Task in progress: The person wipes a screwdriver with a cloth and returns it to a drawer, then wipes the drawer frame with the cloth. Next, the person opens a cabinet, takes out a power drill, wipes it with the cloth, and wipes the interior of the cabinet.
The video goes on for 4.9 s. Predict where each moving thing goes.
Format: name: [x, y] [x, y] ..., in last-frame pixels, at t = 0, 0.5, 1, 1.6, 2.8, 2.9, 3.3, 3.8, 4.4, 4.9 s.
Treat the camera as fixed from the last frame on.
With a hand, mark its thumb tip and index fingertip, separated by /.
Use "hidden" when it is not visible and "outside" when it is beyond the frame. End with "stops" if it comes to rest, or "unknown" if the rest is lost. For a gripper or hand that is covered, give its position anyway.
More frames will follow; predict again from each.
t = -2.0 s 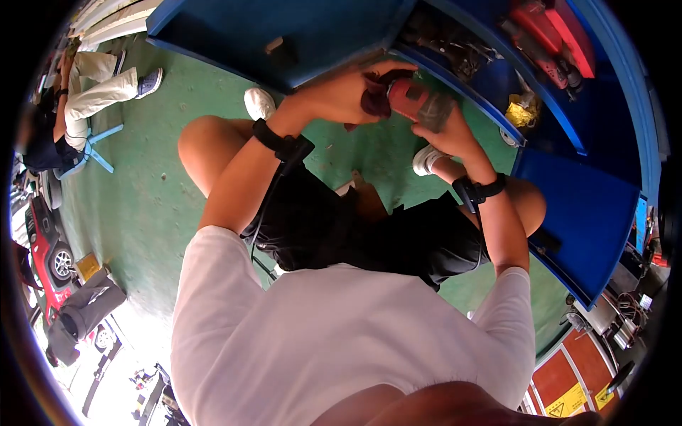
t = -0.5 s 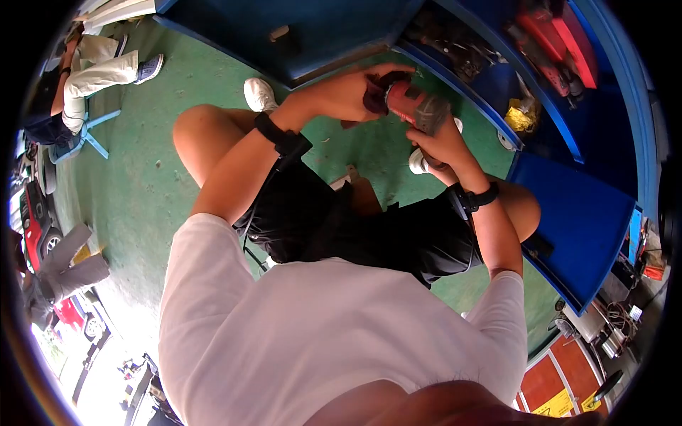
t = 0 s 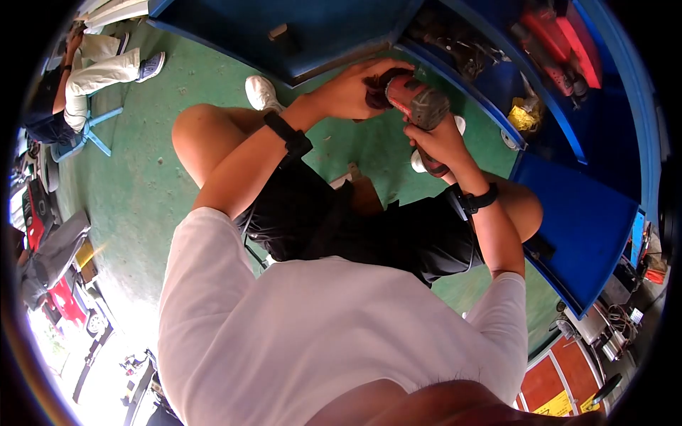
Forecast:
red and black power drill: [420, 109] [428, 98] [434, 93] [432, 90] [413, 79] [417, 82] [473, 84] [513, 88] [508, 81] [503, 84]
maroon cloth: [377, 91] [370, 81] [370, 86] [367, 67] [378, 79] [381, 90] [378, 94] [375, 88] [361, 86] [368, 86]
left hand: [392, 111]/[415, 70] [388, 92]/[408, 48] [388, 80]/[397, 27] [380, 56]/[379, 8] [374, 43]/[380, 38] [389, 52]/[396, 45] [386, 56]/[395, 57] [384, 59]/[392, 59] [372, 58]/[378, 59] [379, 62]/[386, 63]
right hand: [407, 129]/[407, 111] [410, 122]/[406, 104] [417, 113]/[410, 96] [418, 105]/[402, 97] [389, 100]/[388, 99] [392, 103]/[392, 94] [464, 99]/[471, 91] [501, 88]/[505, 89] [504, 91]/[514, 83] [499, 88]/[507, 77]

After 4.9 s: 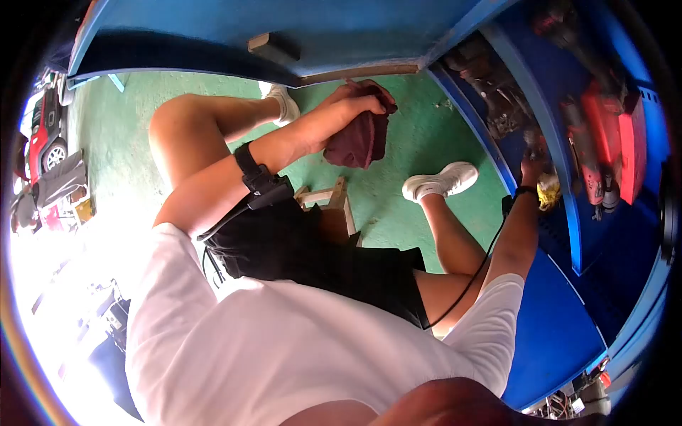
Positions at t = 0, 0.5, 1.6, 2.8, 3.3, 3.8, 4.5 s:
red and black power drill: [532, 147] [541, 169] stops
maroon cloth: [359, 133] [386, 121] [514, 72] [484, 59] [471, 74] [465, 72] [483, 54]
left hand: [381, 108]/[392, 108] [383, 88]/[397, 87] [335, 115]/[344, 133] unknown
right hand: [526, 148]/[539, 140] [484, 136]/[491, 127] [507, 78]/[520, 48] [485, 73]/[487, 41] [475, 87]/[471, 61] [465, 77]/[465, 50] [481, 59]/[496, 37]

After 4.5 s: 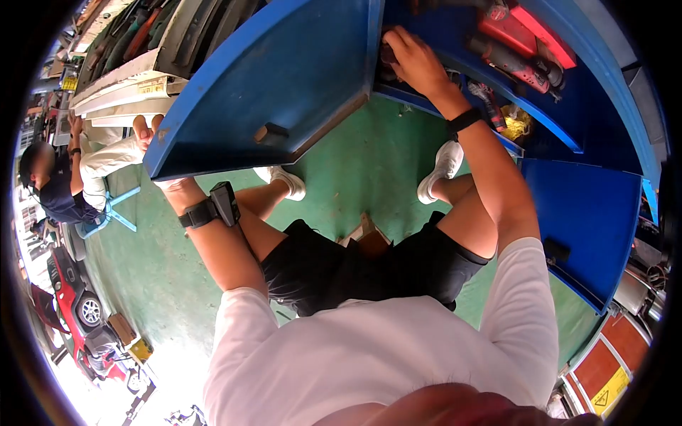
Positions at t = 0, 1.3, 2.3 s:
maroon cloth: [388, 56] [393, 49] [405, 53]
left hand: [153, 139]/[146, 139] [324, 380]/[316, 384] [288, 330]/[258, 322]
right hand: [390, 60]/[386, 41] [382, 53]/[390, 31] [398, 49]/[398, 27]

